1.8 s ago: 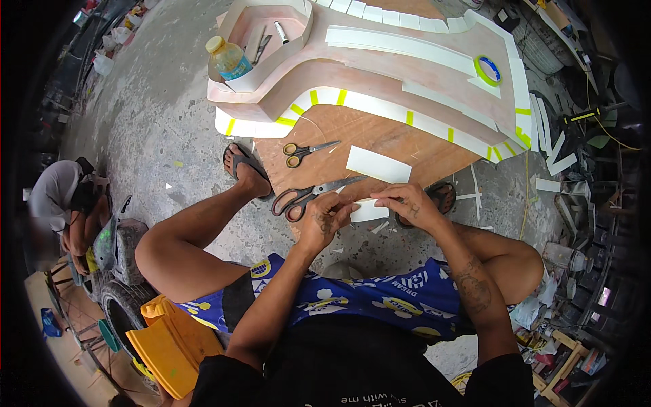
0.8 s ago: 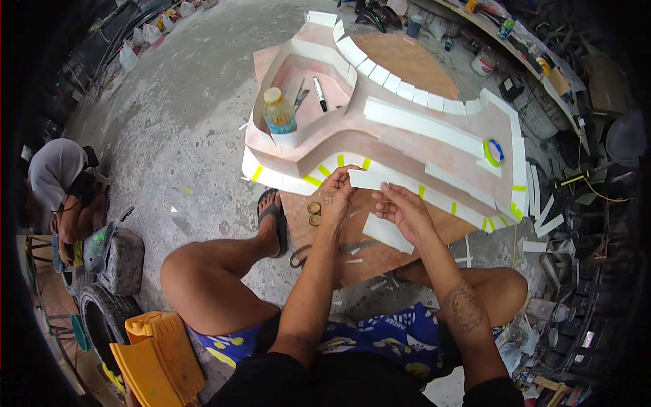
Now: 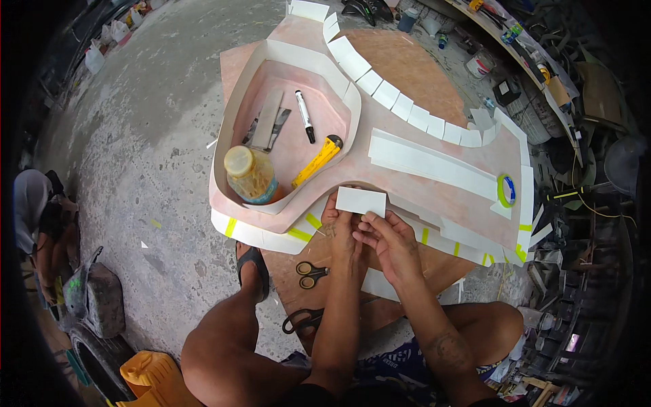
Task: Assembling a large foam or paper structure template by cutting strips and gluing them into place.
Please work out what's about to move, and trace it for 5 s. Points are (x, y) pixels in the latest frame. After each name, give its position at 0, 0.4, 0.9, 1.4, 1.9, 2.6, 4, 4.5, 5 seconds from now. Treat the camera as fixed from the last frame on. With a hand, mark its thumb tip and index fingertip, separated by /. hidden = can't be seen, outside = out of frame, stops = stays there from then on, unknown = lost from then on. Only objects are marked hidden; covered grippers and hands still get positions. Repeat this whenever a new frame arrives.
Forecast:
small white card piece: (361, 201) (362, 206) (361, 245) (437, 319) (435, 322) (414, 322) (417, 313) (383, 275) (385, 278)
large black-handled scissors: (309, 319) (309, 319) (309, 319) (309, 319) (316, 323) (386, 352) (379, 352) (331, 313) (329, 324)
left hand: (352, 199)/(349, 190) (355, 202)/(349, 194) (356, 229)/(353, 219) (312, 288)/(307, 286) (298, 343)/(287, 337) (370, 373)/(361, 357) (358, 376)/(352, 371) (316, 331)/(306, 324) (376, 270)/(379, 253)
right hand: (373, 217)/(370, 210) (374, 221)/(369, 209) (392, 234)/(375, 226) (445, 323)/(447, 297) (442, 322)/(442, 305) (429, 319)/(428, 302) (401, 312)/(398, 296) (366, 272)/(369, 268) (389, 258)/(375, 262)

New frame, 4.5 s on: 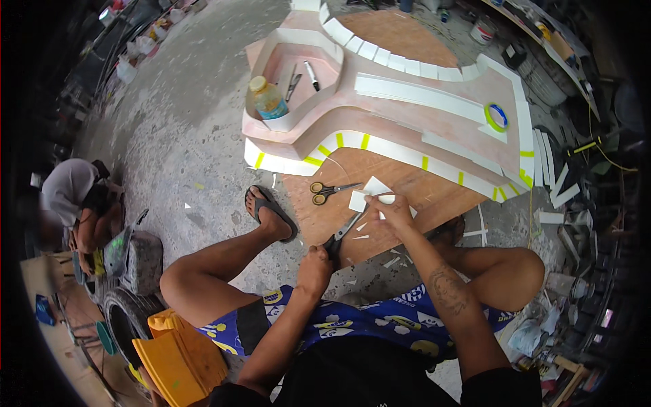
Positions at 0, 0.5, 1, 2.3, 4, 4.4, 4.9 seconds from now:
small white card piece: (387, 201) (376, 184) (370, 132) (366, 131) stops
large black-handled scissors: (339, 236) (327, 228) stops
left hand: (328, 261)/(320, 254) (366, 176)/(368, 163) (360, 134)/(361, 128) (368, 134)/(363, 129) (364, 132)/(353, 128) stops
right hand: (369, 197)/(374, 196) (372, 161)/(367, 173) (376, 144)/(380, 128) (374, 143)/(369, 131) (372, 139)/(368, 130) stops

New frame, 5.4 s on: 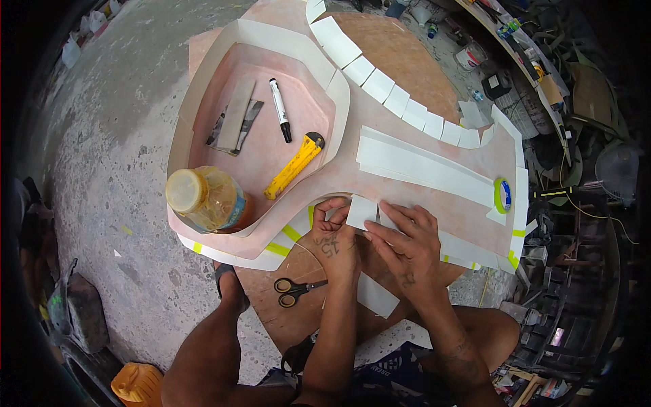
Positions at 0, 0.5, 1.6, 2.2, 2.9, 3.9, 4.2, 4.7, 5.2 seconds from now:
small white card piece: (362, 213) (361, 213) (364, 211) (362, 213) (364, 206) (359, 198) (362, 197) stops
left hand: (357, 213)/(337, 200) (357, 211)/(339, 200) (358, 211)/(339, 201) (357, 211)/(338, 201) (356, 203)/(341, 203) (360, 193)/(355, 199) (361, 193)/(364, 203) (373, 198)/(390, 214) (378, 200)/(394, 211)
right hand: (376, 239)/(372, 223) (376, 238)/(372, 222) (376, 239)/(376, 215) (373, 240)/(374, 212) (375, 220)/(369, 191) (375, 207)/(370, 188) (377, 210)/(371, 188) (388, 214)/(371, 188) (388, 212)/(378, 190)

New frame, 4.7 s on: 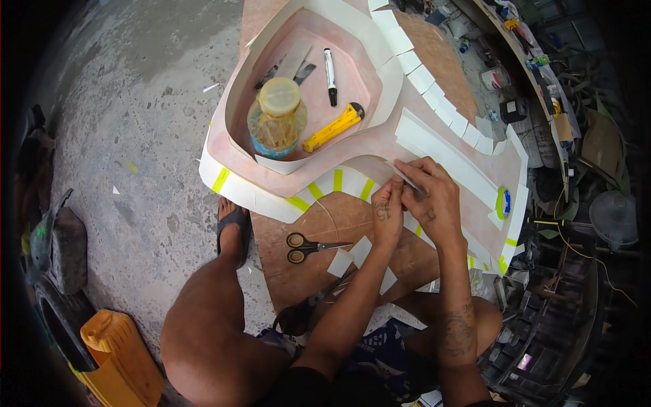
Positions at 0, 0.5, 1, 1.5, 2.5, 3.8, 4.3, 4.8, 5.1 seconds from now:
large black-handled scissors: (315, 299) (315, 299) (315, 299) (315, 299) (309, 298) (329, 279) (363, 245) (365, 237) (365, 233)
left hand: (397, 174)/(408, 192) (401, 177)/(412, 191) (370, 175)/(383, 192) (322, 211)/(314, 211) (298, 302)/(293, 289) (314, 305)/(294, 300) (354, 264)/(328, 269) (358, 257)/(342, 261) (352, 256)/(347, 254)
right hand: (411, 189)/(402, 161) (412, 187)/(407, 166) (415, 210)/(424, 179) (416, 176)/(367, 177) (382, 163)/(369, 159) (394, 166)/(376, 163) (393, 170)/(380, 164) (393, 170)/(386, 164) (393, 170)/(386, 163)

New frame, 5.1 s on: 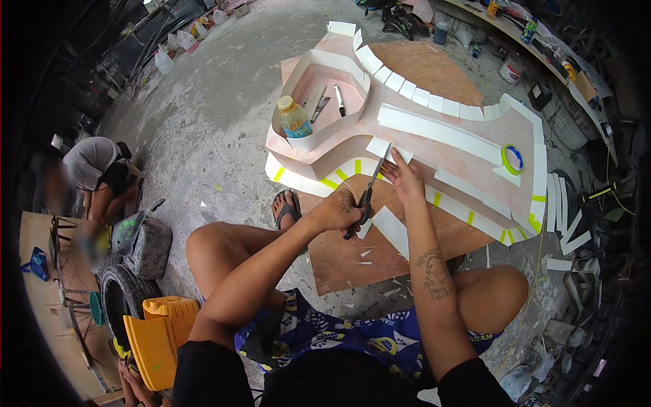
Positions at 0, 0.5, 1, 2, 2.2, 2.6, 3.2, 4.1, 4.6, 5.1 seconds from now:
small white card piece: (377, 147) (377, 147) (377, 147) (377, 147) (377, 147) (377, 147) (377, 147) (385, 139) stops
large black-handled scissors: (368, 190) (367, 189) (367, 189) (368, 190) (367, 190) (364, 193) (348, 246) (351, 226) stops
left hand: (365, 213)/(366, 218) (368, 212)/(367, 216) (368, 211)/(356, 222) (372, 211)/(364, 220) (372, 212)/(363, 221) (367, 218)/(355, 226) (342, 254)/(333, 251) (385, 143)/(391, 150) (385, 144)/(392, 151) (386, 150)/(392, 155)
right hand: (393, 151)/(391, 150) (392, 151)/(392, 151) (394, 151)/(393, 151) (393, 151)/(393, 150) (394, 150)/(393, 149) (395, 149)/(394, 150) (394, 147)/(383, 149) (393, 144)/(394, 138) (392, 144)/(394, 138) (389, 141)/(392, 130)

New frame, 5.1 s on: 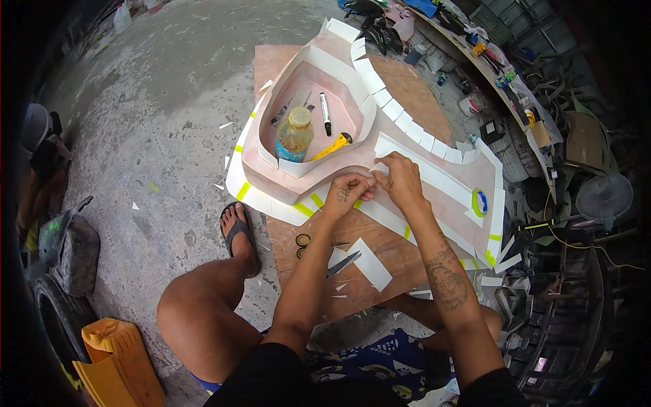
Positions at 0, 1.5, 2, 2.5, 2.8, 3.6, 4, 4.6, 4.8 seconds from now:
small white card piece: (378, 170) (381, 170) (379, 180) (376, 181) (381, 184) (375, 178) (370, 182) (367, 172) (367, 172)
left hand: (370, 180)/(373, 185) (368, 184)/(369, 188) (371, 175)/(374, 181) (369, 177)/(374, 187) (375, 175)/(377, 186) (367, 174)/(372, 189) (361, 176)/(366, 188) (315, 224)/(310, 228) (326, 245)/(316, 244)
right hand: (378, 172)/(381, 161) (379, 178)/(384, 166) (381, 192)/(383, 171) (378, 200)/(380, 173) (381, 198)/(384, 172) (381, 195)/(379, 170) (377, 198)/(373, 170) (369, 213)/(383, 181) (362, 237)/(361, 227)

